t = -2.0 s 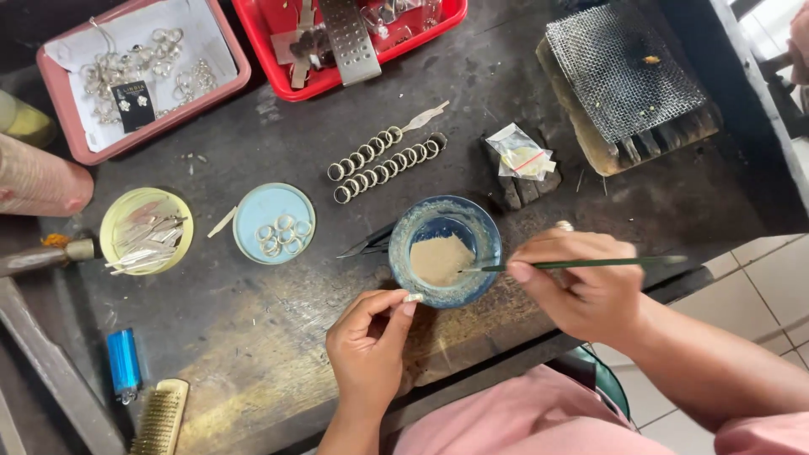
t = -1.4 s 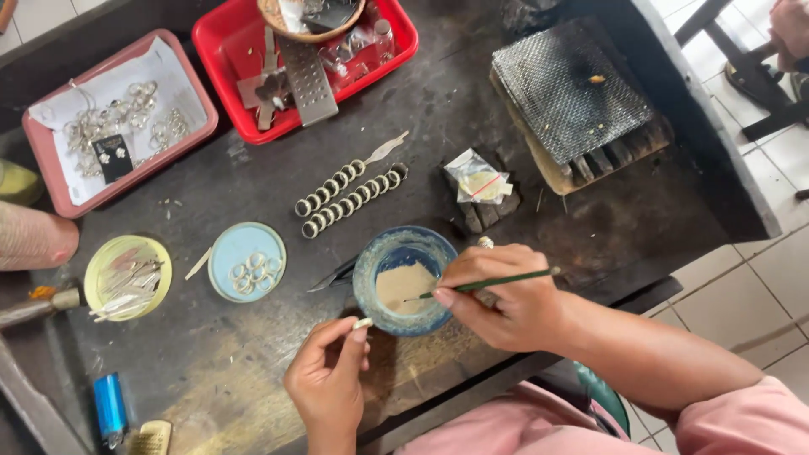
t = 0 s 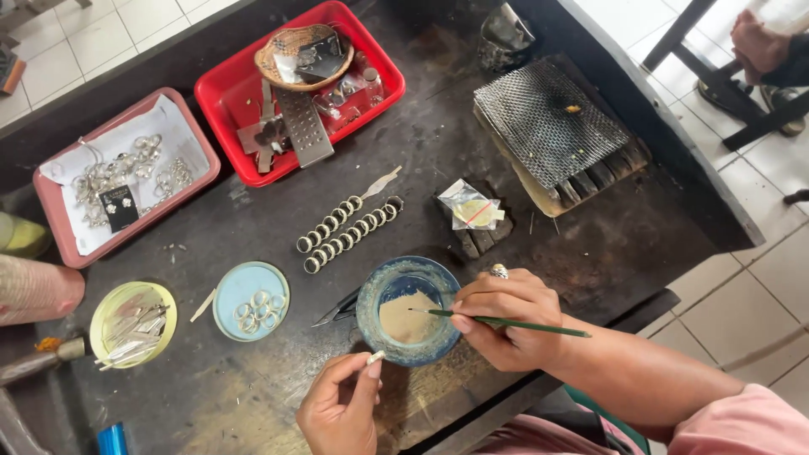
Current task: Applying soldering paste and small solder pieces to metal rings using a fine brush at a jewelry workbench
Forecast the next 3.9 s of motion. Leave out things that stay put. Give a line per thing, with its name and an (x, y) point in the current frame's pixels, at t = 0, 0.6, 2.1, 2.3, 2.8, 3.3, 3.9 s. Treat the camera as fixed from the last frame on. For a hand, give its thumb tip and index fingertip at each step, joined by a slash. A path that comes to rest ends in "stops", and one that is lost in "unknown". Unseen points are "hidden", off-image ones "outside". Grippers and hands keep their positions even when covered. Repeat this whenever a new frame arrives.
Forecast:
fine green paintbrush: (499, 321) (496, 308) (429, 226) (432, 225) (430, 227) (426, 249) (438, 308)
right hand: (457, 317)/(460, 312) (455, 313)/(455, 310) (401, 248)/(406, 252) (406, 244)/(408, 250) (404, 244)/(407, 250) (410, 251)/(415, 255) (419, 321)/(413, 311)

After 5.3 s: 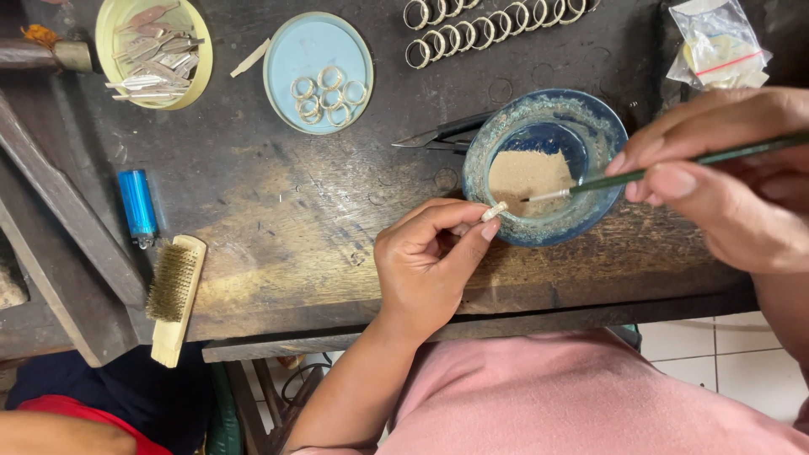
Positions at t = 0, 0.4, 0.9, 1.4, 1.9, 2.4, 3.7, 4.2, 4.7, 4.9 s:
fine green paintbrush: (676, 166) (693, 66) (662, 118) (667, 121) (680, 87) (663, 188) (675, 215) (702, 73) (679, 90) (672, 134)
right hand: (653, 165)/(623, 166) (627, 76)/(629, 88) (645, 108)/(632, 120) (623, 119)/(616, 128) (620, 95)/(617, 102) (646, 189)/(623, 178) (614, 212)/(605, 199) (631, 82)/(629, 94) (630, 87)/(621, 100) (640, 140)/(616, 132)

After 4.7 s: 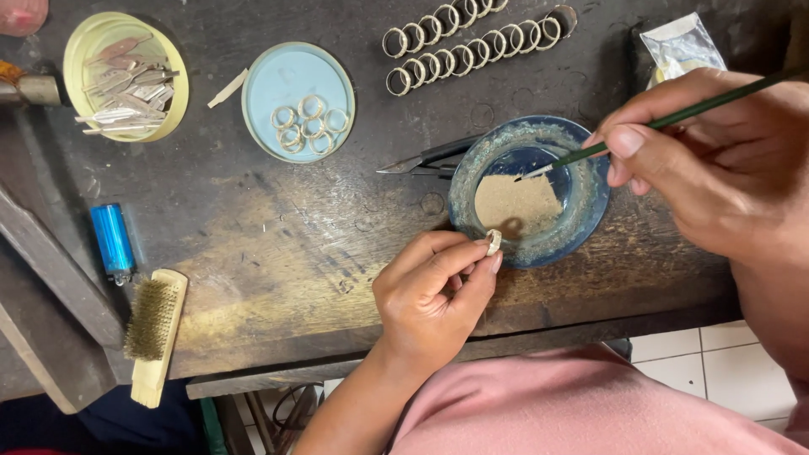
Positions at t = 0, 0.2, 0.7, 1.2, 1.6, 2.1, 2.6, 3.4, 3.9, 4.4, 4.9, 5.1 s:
fine green paintbrush: (657, 124) (654, 170) (645, 247) (654, 254) (666, 117) (660, 128) (657, 277) (643, 283) (642, 284) (637, 284) (639, 283) (651, 268)
right hand: (609, 121)/(601, 132) (623, 178)/(599, 166) (589, 244)/(579, 230) (593, 247)/(585, 236) (617, 118)/(606, 128) (611, 131)/(597, 130) (597, 261)/(588, 252) (588, 265)/(577, 258) (591, 269)/(577, 259) (593, 271)/(575, 262) (594, 270)/(577, 261) (624, 258)/(603, 245)

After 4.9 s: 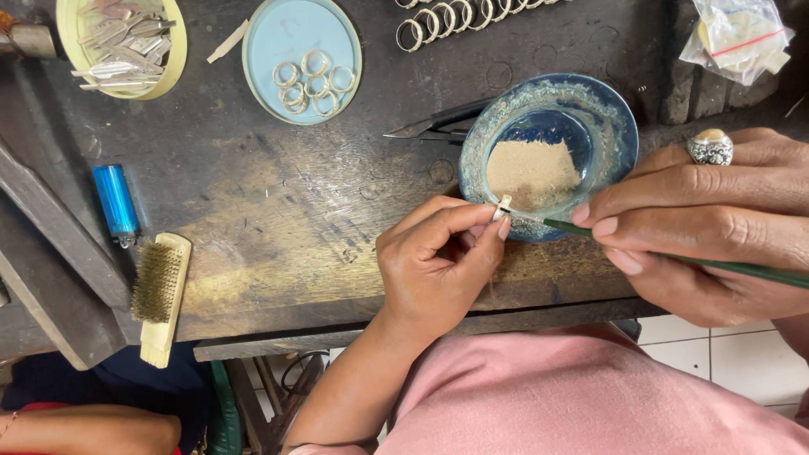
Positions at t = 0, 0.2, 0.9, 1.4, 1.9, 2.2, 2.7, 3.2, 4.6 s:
fine green paintbrush: (670, 254) (683, 238) (757, 120) (735, 161) outside outside outside outside (704, 100)
silver ring: (502, 207) (503, 208) (477, 223) (480, 302) (485, 331) (475, 352) (494, 361) (491, 224) (471, 158)
left hand: (502, 218)/(498, 212) (501, 219)/(499, 210) (465, 231)/(469, 238) (469, 313)/(472, 318) (480, 346)/(482, 326) (471, 370)/(475, 348) (485, 369)/(487, 361) (482, 239)/(483, 226) (461, 165)/(467, 157)
right hand: (618, 239)/(600, 228) (653, 227)/(630, 212) (655, 167)/(652, 165) (770, 154)/(743, 155) outside/(790, 286) outside/(784, 283) (805, 254)/(784, 275) outside/(779, 265) (672, 106)/(649, 102)

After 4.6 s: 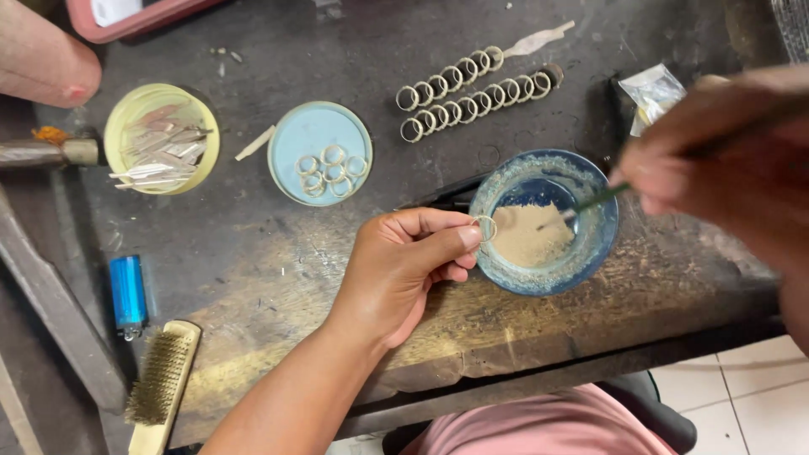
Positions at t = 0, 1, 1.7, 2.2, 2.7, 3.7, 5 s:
fine green paintbrush: (670, 164) (610, 121) (621, 164) (620, 216) (617, 216) (609, 127) (613, 232)
silver ring: (483, 227) (484, 240) (473, 233) (476, 235) (477, 235) (486, 246) (484, 245)
left hand: (476, 234)/(478, 228) (478, 247)/(478, 238) (474, 239)/(471, 246) (473, 238)/(475, 243) (473, 238)/(475, 243) (476, 248)/(478, 252) (477, 246)/(476, 254)
right hand: (647, 170)/(627, 170) (559, 139)/(554, 147) (594, 173)/(575, 164) (587, 222)/(575, 204) (587, 224)/(575, 206) (564, 136)/(561, 152) (583, 237)/(567, 223)

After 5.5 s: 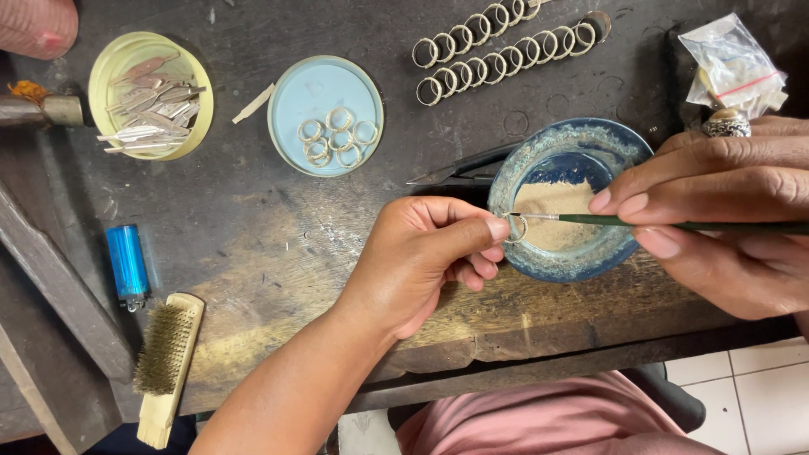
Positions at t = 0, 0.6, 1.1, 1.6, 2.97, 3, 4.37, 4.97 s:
fine green paintbrush: (676, 224) (677, 223) (670, 228) (688, 223) (724, 141) (749, 144) (676, 99) (692, 174)
left hand: (504, 228)/(502, 236) (504, 227)/(501, 235) (506, 228)/(503, 237) (505, 227)/(502, 237) (519, 231)/(532, 245) (520, 230)/(533, 244) (509, 219)/(520, 234) (505, 222)/(518, 234)
right hand: (646, 224)/(623, 208) (651, 227)/(621, 207) (640, 233)/(617, 211) (673, 228)/(647, 201) (655, 166)/(640, 156) (703, 142)/(683, 139) (635, 109)/(619, 114) (665, 180)/(644, 164)

